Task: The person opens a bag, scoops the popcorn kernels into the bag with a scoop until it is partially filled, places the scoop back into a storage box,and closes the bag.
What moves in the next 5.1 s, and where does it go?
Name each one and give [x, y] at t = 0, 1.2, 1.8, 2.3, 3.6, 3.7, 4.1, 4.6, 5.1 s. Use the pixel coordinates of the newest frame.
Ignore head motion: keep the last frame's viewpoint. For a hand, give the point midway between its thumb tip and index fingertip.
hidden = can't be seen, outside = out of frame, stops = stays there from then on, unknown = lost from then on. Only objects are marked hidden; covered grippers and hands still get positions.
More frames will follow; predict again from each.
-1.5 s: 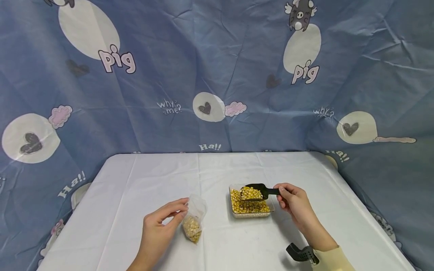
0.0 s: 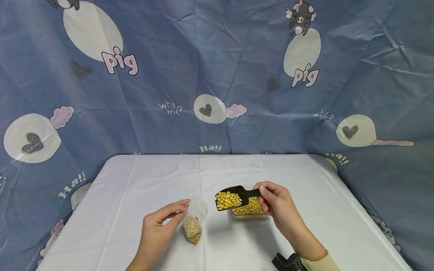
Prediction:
black plastic scoop: [235, 197] [208, 203] [205, 202] [204, 201] [218, 193] [222, 191] [235, 187] [248, 193] [258, 197]
right hand: [251, 188] [226, 190] [221, 188] [217, 188] [234, 184] [239, 182] [251, 181] [259, 186] [265, 190]

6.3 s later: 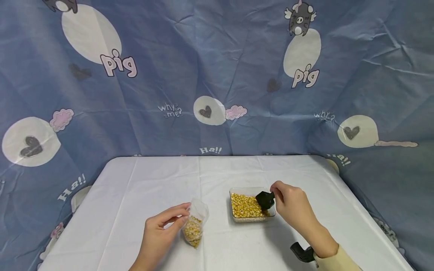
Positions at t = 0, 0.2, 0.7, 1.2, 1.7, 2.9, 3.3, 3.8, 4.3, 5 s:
black plastic scoop: [265, 199] [263, 200] [259, 200] [254, 201] [253, 201] [257, 196] [253, 195] [248, 196] [241, 197] [231, 198]
clear storage box of kernels: [252, 206] [252, 206] [252, 206] [249, 208] [244, 218] stops
right hand: [268, 192] [269, 190] [268, 193] [264, 195] [265, 196] [271, 192] [268, 192] [263, 192] [257, 191] [247, 190]

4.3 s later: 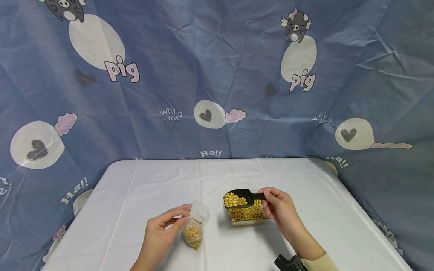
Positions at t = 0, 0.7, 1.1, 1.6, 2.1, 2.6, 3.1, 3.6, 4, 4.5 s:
black plastic scoop: [241, 198] [231, 199] [224, 201] [216, 202] [213, 206] [211, 207] [209, 210] [207, 212] [212, 205] [227, 195]
right hand: [256, 192] [246, 191] [240, 191] [233, 191] [229, 193] [227, 195] [223, 199] [219, 205] [228, 198] [242, 187]

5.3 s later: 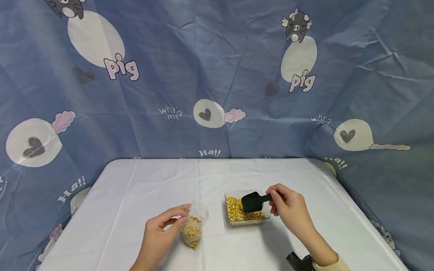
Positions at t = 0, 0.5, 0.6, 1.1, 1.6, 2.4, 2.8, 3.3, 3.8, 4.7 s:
black plastic scoop: [254, 202] [260, 206] [258, 206] [252, 208] [248, 205] [237, 209] [240, 208] [245, 207] [247, 205] [246, 199]
right hand: [263, 193] [269, 195] [268, 195] [262, 198] [257, 197] [246, 205] [249, 203] [255, 202] [259, 203] [261, 198]

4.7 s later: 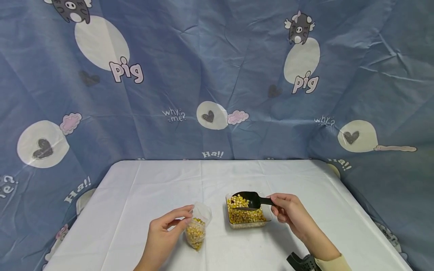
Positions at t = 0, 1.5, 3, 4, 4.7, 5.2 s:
black plastic scoop: [249, 200] [214, 207] [208, 215] [243, 196] [253, 202] [263, 204]
right hand: [264, 199] [230, 198] [220, 205] [258, 192] [266, 198] [269, 198]

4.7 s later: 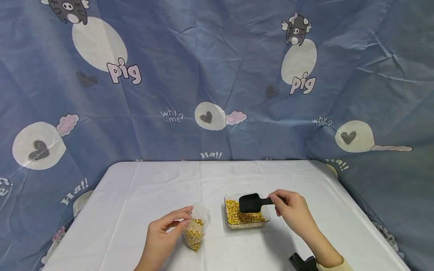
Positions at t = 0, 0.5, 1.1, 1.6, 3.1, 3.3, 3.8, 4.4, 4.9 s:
black plastic scoop: [252, 202] [261, 205] [260, 208] [256, 208] [252, 208] [253, 208] [252, 205] [238, 203] [227, 204]
right hand: [264, 198] [267, 198] [265, 200] [266, 201] [265, 206] [266, 206] [266, 203] [254, 200] [243, 199]

